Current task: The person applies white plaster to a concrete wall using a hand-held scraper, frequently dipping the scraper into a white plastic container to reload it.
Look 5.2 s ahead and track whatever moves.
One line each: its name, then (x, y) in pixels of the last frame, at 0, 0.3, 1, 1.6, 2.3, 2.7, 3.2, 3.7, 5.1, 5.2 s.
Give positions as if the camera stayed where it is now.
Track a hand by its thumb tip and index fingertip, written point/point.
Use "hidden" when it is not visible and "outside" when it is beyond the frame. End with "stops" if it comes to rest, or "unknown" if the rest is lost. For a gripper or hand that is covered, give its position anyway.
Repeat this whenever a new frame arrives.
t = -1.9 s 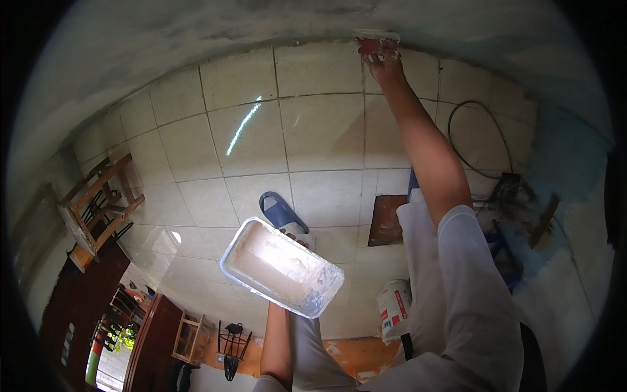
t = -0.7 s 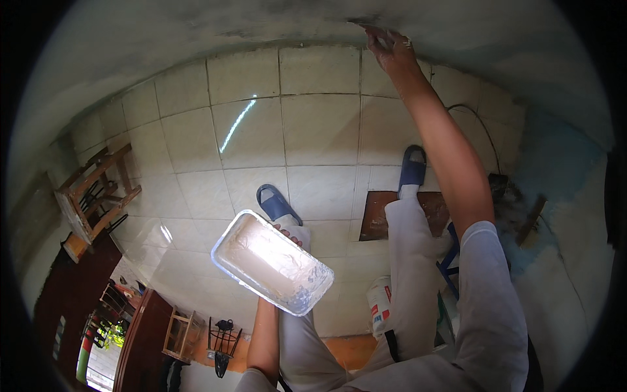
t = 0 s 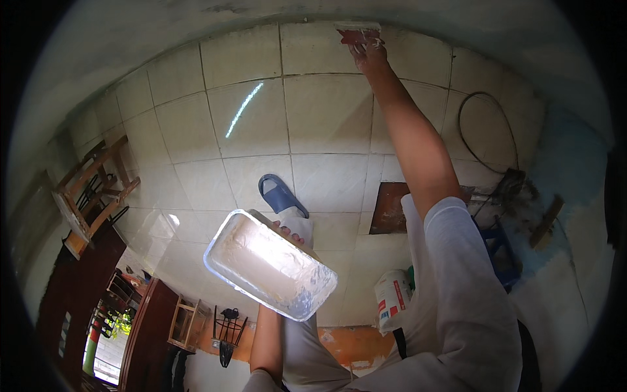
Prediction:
red plaster scraper: (359, 34) (369, 19) (386, 47) (419, 19) (409, 13) (421, 40) (379, 23) outside (366, 46) (370, 30)
left hand: (259, 242)/(275, 226) (260, 241)/(277, 225) (267, 242)/(283, 225) (267, 244)/(286, 228) (271, 245)/(288, 227) (266, 246)/(284, 228) (260, 249)/(279, 232) (256, 252)/(278, 232) (259, 246)/(278, 229) (258, 247)/(277, 230)
right hand: (362, 31)/(361, 29) (373, 15)/(371, 12) (389, 44)/(389, 43) (425, 31)/(422, 24) (413, 14)/(407, 12) (434, 49)/(429, 42) (382, 20)/(384, 14) (421, 7)/(414, 1) (376, 38)/(374, 36) (374, 24)/(374, 22)

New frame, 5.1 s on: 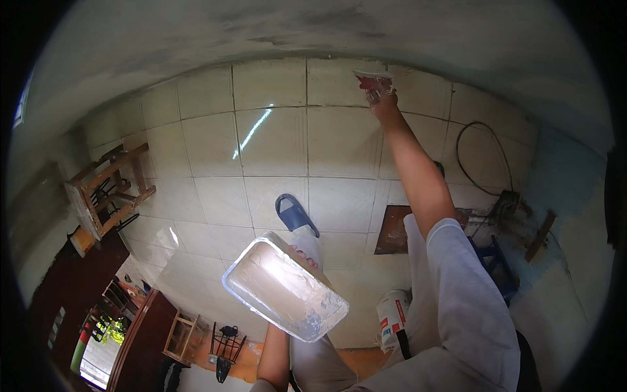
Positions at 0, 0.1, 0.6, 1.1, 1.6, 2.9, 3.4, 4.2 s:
red plaster scraper: (374, 81) (378, 66) (382, 53) (430, 7) (506, 387) hidden hidden hidden
white plastic plaster container: (285, 287) (283, 286) (285, 290) (284, 304) (289, 377) outside outside outside
left hand: (275, 263)/(293, 248) (274, 264)/(291, 249) (274, 267)/(296, 251) (252, 293)/(278, 271) (189, 385)/(228, 342) outside outside outside/(189, 377)
right hand: (383, 74)/(382, 71) (383, 60)/(382, 58) (393, 57)/(393, 54) (455, 25)/(444, 20) (515, 391)/(526, 367) unknown

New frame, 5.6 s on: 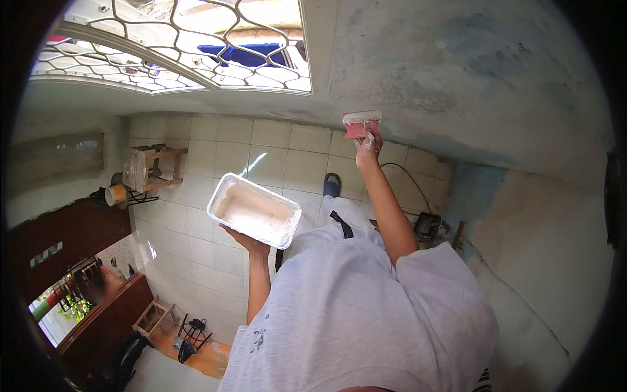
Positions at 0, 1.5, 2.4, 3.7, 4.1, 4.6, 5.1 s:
red plaster scraper: (362, 124) (377, 125) (318, 175) (317, 184) (367, 176) (355, 110) (409, 93)
white plastic plaster container: (254, 211) (268, 196) (302, 172) (307, 183) (297, 173) (275, 170) (241, 138)
left hand: (222, 224)/(237, 198) (235, 209)/(245, 185) (243, 188)/(269, 153) (250, 190)/(281, 159) (247, 188)/(268, 159) (230, 191)/(251, 162) (198, 152)/(224, 127)
right hand: (369, 126)/(370, 123) (402, 130)/(401, 124) (329, 184)/(320, 165) (318, 189)/(314, 175) (381, 176)/(381, 166) (370, 109)/(366, 105) (423, 107)/(422, 100)

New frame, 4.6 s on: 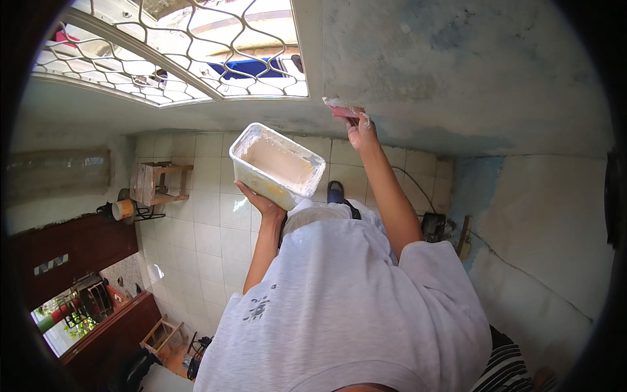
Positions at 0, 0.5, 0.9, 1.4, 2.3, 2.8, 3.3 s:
red plaster scraper: (344, 110) (386, 83) (348, 80) (354, 115) (377, 127) (394, 95) (357, 78)
white plastic plaster container: (276, 166) (245, 139) (238, 133) (234, 127) (250, 128) (257, 131) (263, 135)
left hand: (235, 184)/(254, 161) (206, 151)/(229, 131) (198, 142)/(224, 124) (199, 135)/(224, 118) (212, 134)/(237, 119) unknown
right hand: (357, 106)/(353, 104) (399, 92)/(398, 86) (348, 82)/(345, 83) (359, 113)/(360, 113) (377, 121)/(379, 121) (402, 102)/(401, 100) (371, 80)/(369, 76)

